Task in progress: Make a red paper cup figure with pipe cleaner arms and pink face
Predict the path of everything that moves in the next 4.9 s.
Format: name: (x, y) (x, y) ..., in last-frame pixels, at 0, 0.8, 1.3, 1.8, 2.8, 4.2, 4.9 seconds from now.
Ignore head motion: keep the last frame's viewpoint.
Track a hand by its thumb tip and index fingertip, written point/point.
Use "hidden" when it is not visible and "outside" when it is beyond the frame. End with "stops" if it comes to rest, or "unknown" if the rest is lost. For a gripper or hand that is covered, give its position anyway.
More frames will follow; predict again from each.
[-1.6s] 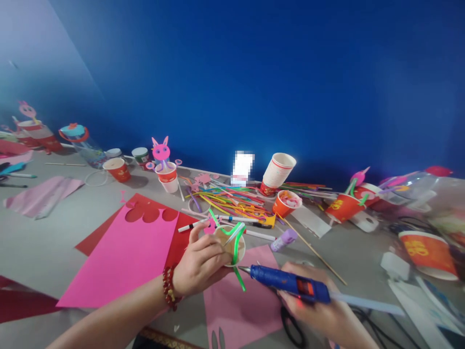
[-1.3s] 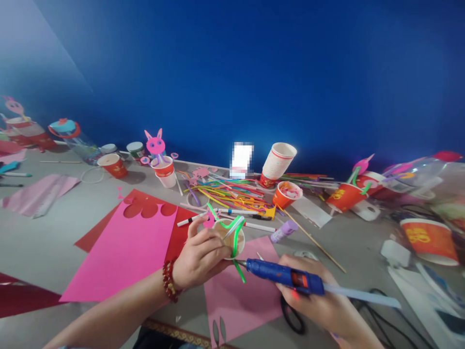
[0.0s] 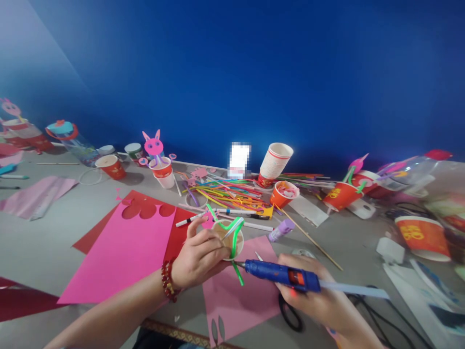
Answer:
blue hot glue gun: (283, 275) (283, 277) (282, 276) (339, 269) (329, 232) (322, 220) (329, 231)
left hand: (231, 256)/(232, 254) (231, 258)/(232, 257) (230, 257)/(232, 258) (229, 256)/(231, 259) (228, 257)/(229, 264) (228, 257)/(230, 264) (228, 259)/(233, 266)
right hand: (280, 280)/(296, 289) (282, 283)/(297, 290) (282, 283)/(298, 291) (305, 266)/(304, 267) (335, 240)/(326, 228) (316, 230)/(316, 236) (241, 271)/(236, 270)

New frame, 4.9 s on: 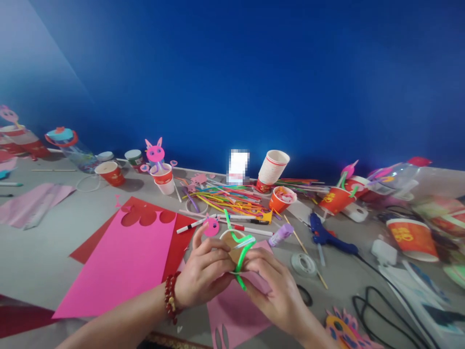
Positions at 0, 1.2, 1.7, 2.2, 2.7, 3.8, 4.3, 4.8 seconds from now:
left hand: (231, 265)/(237, 271) (230, 270)/(238, 278) (230, 271)/(238, 277) (230, 271)/(238, 277) (231, 272)/(239, 280) (231, 266)/(237, 267) (223, 264)/(230, 251) (219, 253)/(227, 251)
right hand: (245, 276)/(240, 276) (248, 284)/(243, 282) (248, 283)/(241, 280) (248, 282)/(242, 280) (250, 284)/(243, 281) (249, 279)/(243, 276) (248, 278)/(240, 273) (241, 274)/(232, 262)

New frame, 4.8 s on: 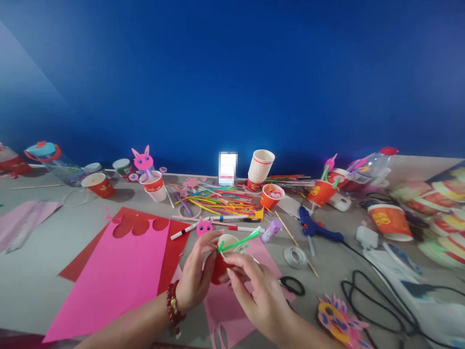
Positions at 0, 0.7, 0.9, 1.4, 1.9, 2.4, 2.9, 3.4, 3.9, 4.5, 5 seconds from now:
red paper cup with green pipe cleaners: (224, 258) (224, 249) (220, 252) (221, 255) (221, 255) (222, 255) (231, 267) (234, 269) (233, 265) (234, 269) (234, 270)
left hand: (212, 255)/(220, 252) (225, 260)/(215, 232) (217, 251)/(211, 228) (218, 256)/(213, 232) (220, 260)/(214, 233) (222, 265)/(216, 235) (233, 289)/(227, 248) (233, 294)/(228, 250) (232, 283)/(227, 246) (234, 289)/(229, 249) (234, 294)/(231, 251)
right hand: (234, 273)/(225, 262) (262, 266)/(252, 253) (264, 250)/(256, 244) (246, 269)/(245, 266) (246, 268)/(242, 265) (247, 270)/(242, 266) (252, 253)/(246, 255) (250, 244)/(247, 253) (246, 252)/(243, 251) (249, 249)/(244, 251) (248, 259)/(241, 257)

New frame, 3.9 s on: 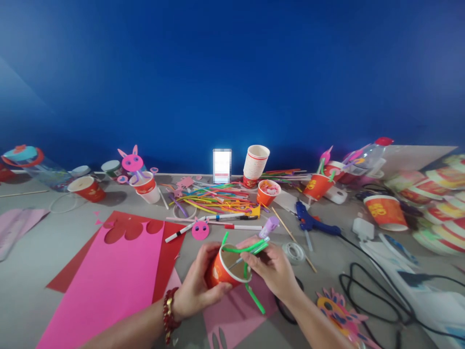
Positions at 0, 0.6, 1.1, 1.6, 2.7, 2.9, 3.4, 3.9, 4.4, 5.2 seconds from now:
red paper cup with green pipe cleaners: (229, 267) (230, 270) (231, 273) (218, 259) (218, 257) (217, 259) (217, 258) (217, 266) (213, 261) (212, 256)
left hand: (229, 286)/(223, 247) (231, 292)/(225, 250) (231, 297)/(226, 252) (214, 266)/(206, 235) (229, 281)/(214, 235) (228, 281)/(212, 239) (227, 276)/(212, 237) (227, 290)/(213, 245) (222, 281)/(208, 240) (217, 270)/(205, 236)
right hand: (242, 253)/(240, 251) (245, 250)/(240, 252) (244, 260)/(237, 258) (241, 277)/(234, 258) (232, 277)/(239, 278) (228, 284)/(235, 285) (229, 283)/(234, 282) (230, 296)/(232, 288) (249, 306)/(244, 267) (325, 229)/(315, 216)

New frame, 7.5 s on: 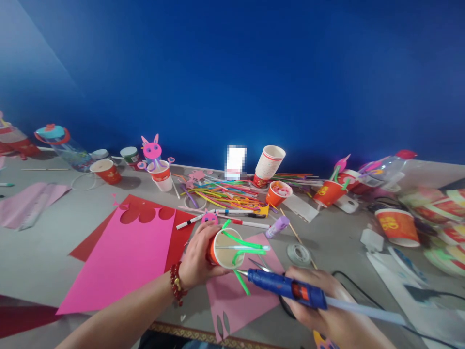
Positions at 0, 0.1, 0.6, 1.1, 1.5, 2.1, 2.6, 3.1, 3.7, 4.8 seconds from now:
blue hot glue gun: (288, 288) (288, 288) (290, 289) (397, 257) (319, 233) stops
left hand: (232, 269)/(220, 230) (231, 268)/(221, 230) (232, 267)/(221, 230) (229, 264)/(218, 228) (230, 262)/(220, 228) (232, 268)/(220, 228) (234, 269)/(222, 230) (237, 269)/(227, 232) (237, 274)/(227, 232) (238, 280)/(230, 233)
right hand: (285, 294)/(299, 305) (285, 294)/(300, 305) (286, 296)/(300, 306) (368, 260)/(351, 265) (326, 241)/(321, 231) (254, 277)/(244, 257) (242, 274)/(237, 262) (247, 275)/(240, 267) (246, 276)/(240, 272) (243, 279)/(244, 276)

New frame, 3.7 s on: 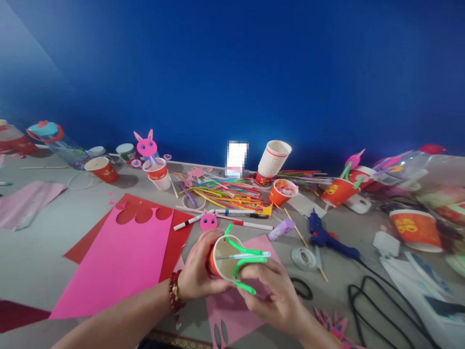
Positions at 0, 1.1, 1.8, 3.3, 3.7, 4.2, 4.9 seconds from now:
red paper cup with green pipe cleaners: (227, 258) (229, 260) (229, 261) (228, 265) (227, 268) (226, 271) (223, 264)
left hand: (236, 283)/(225, 236) (237, 290)/(229, 239) (237, 292)/(229, 240) (237, 298)/(231, 244) (235, 311)/(227, 243) (237, 316)/(228, 244) (230, 306)/(224, 242)
right hand: (245, 286)/(239, 283) (242, 288)/(243, 287) (243, 289)/(242, 288) (241, 292)/(241, 293) (239, 305)/(238, 296) (239, 304)/(237, 302) (247, 287)/(242, 282)

